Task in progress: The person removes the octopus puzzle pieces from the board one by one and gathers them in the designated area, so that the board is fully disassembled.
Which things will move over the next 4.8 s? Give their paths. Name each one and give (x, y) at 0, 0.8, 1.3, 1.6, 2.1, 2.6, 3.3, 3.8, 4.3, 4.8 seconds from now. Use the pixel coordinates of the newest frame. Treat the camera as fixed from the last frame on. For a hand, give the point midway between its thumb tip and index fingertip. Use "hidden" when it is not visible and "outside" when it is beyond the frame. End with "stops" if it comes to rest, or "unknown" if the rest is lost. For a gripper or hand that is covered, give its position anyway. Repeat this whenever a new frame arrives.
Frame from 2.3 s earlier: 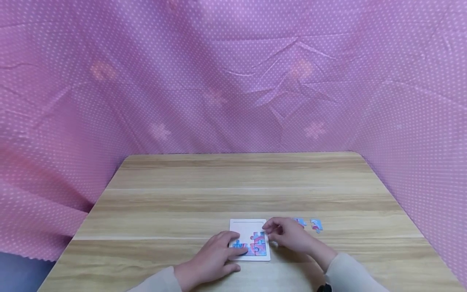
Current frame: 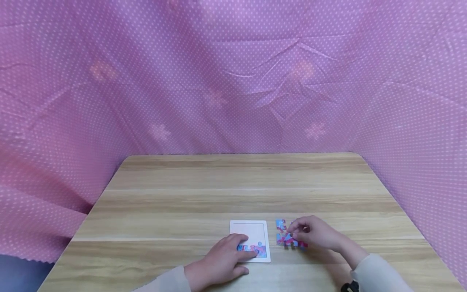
blue and pink edge puzzle piece: (290, 239) (319, 249) (325, 250) stops
blue corner puzzle piece: (240, 248) (240, 248) (240, 248) (240, 248) (240, 248) (240, 248) (241, 260) (244, 262) stops
left hand: (251, 261) (250, 266) (254, 270) (254, 270) (252, 268) (238, 255) (232, 253) unknown
right hand: (287, 234) (314, 243) (320, 245) (320, 244) (286, 248) (258, 244) (240, 256) (241, 259) (242, 257) (244, 254)

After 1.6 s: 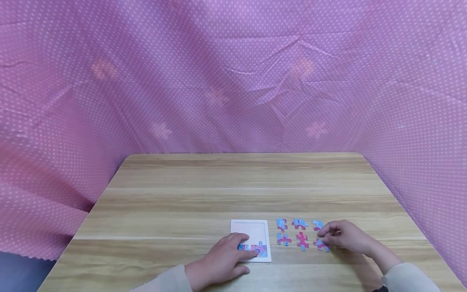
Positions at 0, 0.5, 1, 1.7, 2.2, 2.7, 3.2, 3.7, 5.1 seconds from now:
blue corner puzzle piece: (241, 247) (241, 247) (241, 247) (239, 249) (242, 252) (242, 252) (243, 251) (257, 250) (288, 258)
left hand: (251, 261) (250, 258) (237, 246) (230, 245) unknown
right hand: (316, 238) (284, 241) (256, 236) (238, 247) (239, 250) (240, 248) (242, 246) (256, 241) (286, 251)

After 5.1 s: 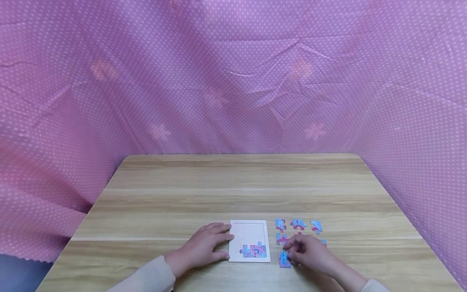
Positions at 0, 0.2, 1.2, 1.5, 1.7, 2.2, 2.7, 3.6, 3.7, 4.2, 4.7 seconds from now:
blue and purple edge puzzle piece: (248, 251) (248, 251) (249, 253) (249, 252) (249, 253) (251, 253) (267, 250) (304, 261) stops
right hand: (283, 252) (273, 248) (248, 250) (248, 250) (248, 251) (248, 248) (268, 245) (300, 255) (300, 256) (303, 255) (287, 248)

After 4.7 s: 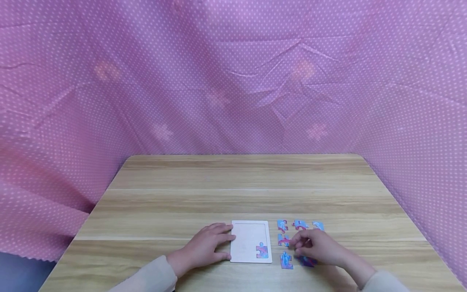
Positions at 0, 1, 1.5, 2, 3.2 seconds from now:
right hand: (289, 249) (259, 248) (262, 248) (266, 245) unknown

